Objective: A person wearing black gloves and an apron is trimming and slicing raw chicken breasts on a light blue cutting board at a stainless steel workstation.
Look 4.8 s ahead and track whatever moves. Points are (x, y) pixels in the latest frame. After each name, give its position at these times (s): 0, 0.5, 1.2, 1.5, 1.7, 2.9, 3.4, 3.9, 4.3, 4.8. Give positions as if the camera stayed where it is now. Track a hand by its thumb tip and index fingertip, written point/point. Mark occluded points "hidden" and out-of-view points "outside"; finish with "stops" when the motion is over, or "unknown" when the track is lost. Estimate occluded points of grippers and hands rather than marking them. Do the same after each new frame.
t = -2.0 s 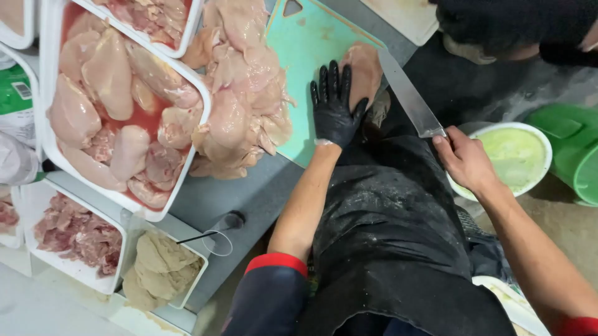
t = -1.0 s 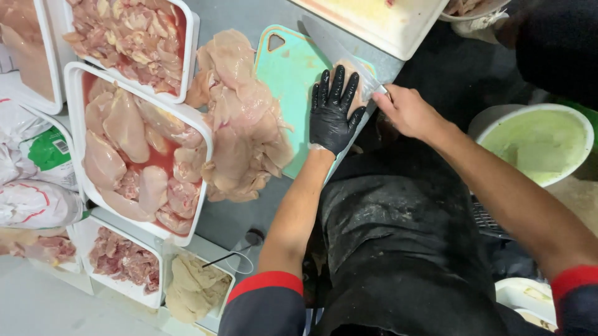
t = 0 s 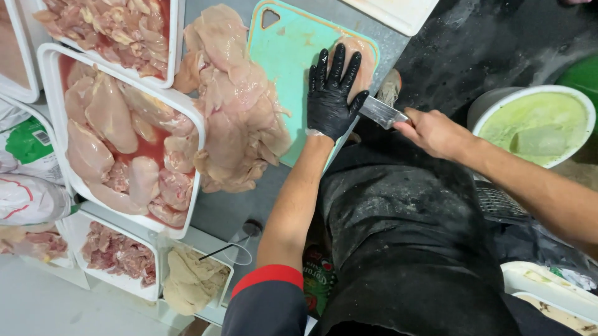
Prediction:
large chef's knife: (374, 109) (363, 118) (380, 158) (404, 111) (409, 103) (367, 89) (365, 112) (365, 138) (369, 183) (397, 115)
pale raw chicken breast: (355, 75) (356, 75) (341, 98) (341, 98) (341, 98) (353, 70) (353, 76) (356, 84) (348, 101) (340, 106)
thin chicken slice: hidden hidden (270, 73) (233, 75) (238, 92) (238, 92) (238, 92) (238, 92) (238, 92) hidden
left hand: (366, 91)/(358, 56) (372, 92)/(354, 54) (259, 80)/(252, 73) (228, 95)/(217, 80) (317, 107)/(313, 85) (364, 88)/(359, 56) (369, 96)/(358, 57) (370, 97)/(357, 57) (327, 77)/(329, 61) (225, 111)/(216, 99)
right hand: (398, 126)/(411, 130) (376, 128)/(390, 132) (408, 176)/(422, 180) (423, 142)/(439, 153) (430, 132)/(442, 147) (375, 100)/(391, 108) (374, 114)/(390, 122) (385, 152)/(396, 156) (393, 193)/(409, 196) (420, 149)/(433, 159)

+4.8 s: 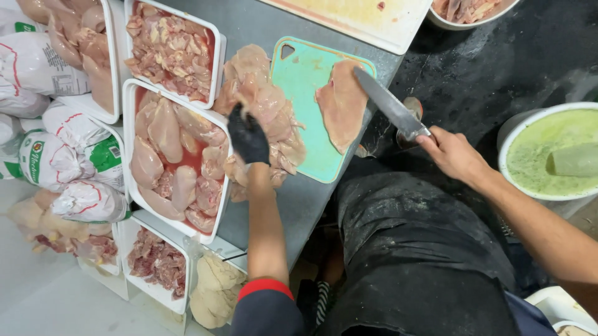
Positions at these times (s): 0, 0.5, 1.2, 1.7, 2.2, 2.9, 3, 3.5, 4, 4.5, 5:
large chef's knife: (394, 110) (394, 86) (380, 97) (379, 112) (371, 131) (382, 181) (381, 160) (335, 115) (369, 167) (354, 108) (322, 120)
pale raw chicken breast: (342, 105) (351, 86) (349, 85) (349, 87) (352, 86) (346, 106) (343, 104) (343, 96) stops
thin chicken slice: hidden hidden hidden hidden hidden (331, 83) (307, 98) (307, 124) (228, 124) (251, 101) (251, 101)
left hand: (246, 113)/(239, 103) (368, 100)/(359, 72) (367, 101)/(360, 71) (370, 103)/(360, 72) (372, 109)/(359, 71) (320, 89)/(321, 84) (290, 92)/(281, 90) (273, 123)/(264, 118) (224, 136)/(207, 135) (325, 135)/(310, 117) (301, 172)/(295, 162)
right hand: (418, 140)/(433, 150) (416, 108)/(434, 121) (403, 112)/(416, 119) (396, 122)/(413, 127) (384, 139)/(396, 144) (411, 192)/(424, 195) (409, 174)/(425, 179) (352, 131)/(366, 135) (393, 180)/(407, 184) (377, 131)/(393, 141) (346, 134)/(364, 136)

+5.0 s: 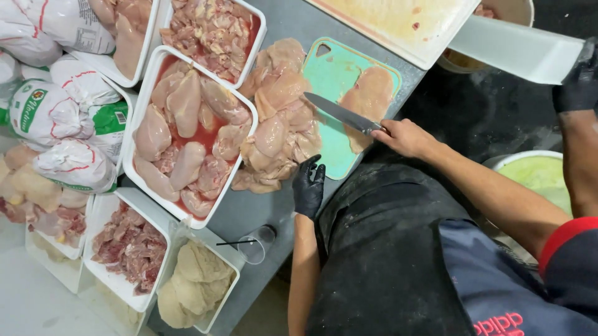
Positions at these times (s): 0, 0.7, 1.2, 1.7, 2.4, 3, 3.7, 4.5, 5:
large chef's knife: (353, 119) (332, 113) (365, 104) (407, 105) (406, 111) (390, 93) (386, 105) (385, 132) (398, 187)
left hand: (323, 165)/(319, 154) (328, 159)/(325, 149) (343, 154)/(337, 138) (377, 112)/(373, 87) (380, 116)/(372, 87) (382, 112)/(374, 85) (384, 110)/(376, 85) (388, 110)/(377, 81) (372, 95)/(367, 79)
right hand: (373, 134)/(388, 139) (356, 126)/(370, 128) (386, 120)/(403, 131) (423, 129)/(434, 142) (426, 133)/(437, 146) (400, 107)/(412, 119) (394, 115)/(407, 123) (399, 139)/(398, 124) (426, 198)/(439, 201)

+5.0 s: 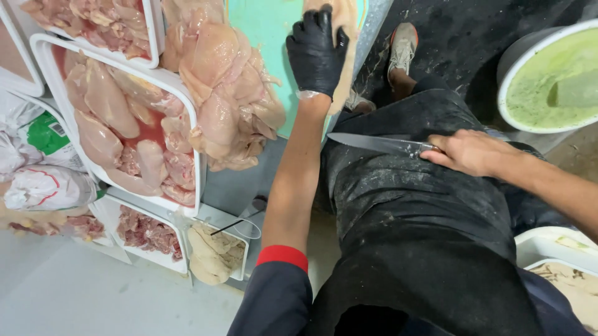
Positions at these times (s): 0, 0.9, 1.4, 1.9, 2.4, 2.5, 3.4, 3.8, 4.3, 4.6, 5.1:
large chef's knife: (392, 146) (373, 129) (381, 118) (421, 105) (413, 82) (399, 81) (394, 119) (367, 140) (409, 98) (440, 58) (476, 23)
pale raw chicken breast: (342, 41) (329, 44) (329, 44) (341, 48) (190, 29) (195, 36) (203, 28) stops
thin chicken slice: hidden (269, 84) (218, 55) (229, 66) hidden hidden hidden hidden hidden hidden hidden
plump raw chicken breast: (110, 99) (110, 99) (110, 99) (110, 99) (110, 99) (110, 99) (113, 83) (102, 111) (124, 143) (228, 90) (294, 42)
left hand: (340, 28)/(326, 7) (244, 84)/(234, 76) (263, 77)/(244, 56) (348, 17)/outside (200, 32)/(186, 26) (226, 76)/(226, 72) (139, 89)/(125, 93) (134, 109)/(116, 112) (140, 134)/(115, 136) (237, 67)/(203, 59) (336, 48)/(302, 36)
right hand: (426, 157)/(443, 154) (401, 148)/(416, 145) (417, 141)/(437, 135) (458, 129)/(479, 124) (453, 91)/(477, 83) (443, 87)/(470, 75) (422, 136)/(450, 133) (396, 159)/(417, 162) (449, 113)/(477, 102) (499, 70)/(521, 53) (539, 36)/(565, 19)

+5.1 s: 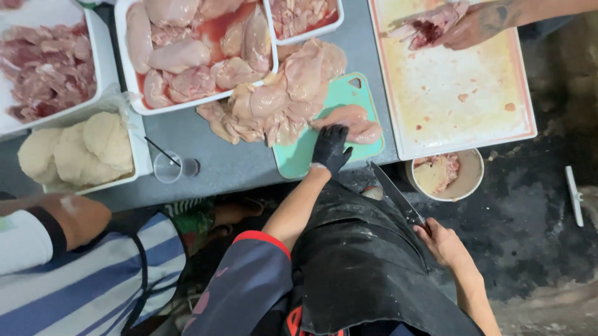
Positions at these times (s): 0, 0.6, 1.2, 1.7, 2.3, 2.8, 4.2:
large chef's knife: (402, 203) (386, 196) (375, 199) (362, 193) (357, 196) (361, 193) (372, 180)
plump raw chicken breast: (348, 124) (346, 129) (332, 135) (335, 134) (334, 136) (339, 138) (343, 135)
left hand: (351, 148)/(346, 127) (339, 128)/(337, 112) (293, 150)/(292, 144) (312, 133)/(309, 136) (316, 140)/(302, 143) (313, 145)/(310, 145) (338, 123)/(329, 115)
right hand: (415, 228)/(423, 233) (395, 226)/(404, 236) (384, 226)/(397, 239) (373, 219)/(387, 229) (368, 224)/(381, 232) (370, 220)/(380, 226) (377, 205)/(385, 215)

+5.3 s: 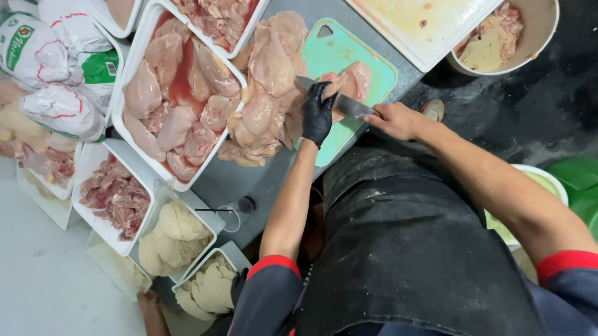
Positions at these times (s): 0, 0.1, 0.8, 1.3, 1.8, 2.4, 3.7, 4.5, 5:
large chef's knife: (348, 105) (342, 103) (361, 123) (410, 116) (365, 85) (413, 94) (400, 79) (376, 79) (388, 104)
plump raw chicken breast: (349, 84) (350, 85) (340, 84) (340, 84) (322, 79) (320, 74) stops
narrow chicken tenderloin strip: hidden hidden (295, 92) (309, 109) (344, 123) (360, 90) (357, 73) (359, 67) (362, 68)
left hand: (334, 92)/(330, 83) (341, 91)/(331, 78) (278, 79)/(273, 70) (305, 91)/(308, 90) (351, 113)/(349, 104) (364, 80)/(354, 73) (356, 86)/(350, 66) (372, 71)/(349, 53) (375, 74)/(350, 56)
right hand: (364, 117)/(384, 123) (353, 114)/(371, 120) (386, 137)/(405, 142) (430, 140)/(444, 143) (380, 107)/(394, 114) (427, 118)/(439, 129) (424, 99)/(434, 104) (386, 103)/(394, 112) (402, 124)/(412, 130)

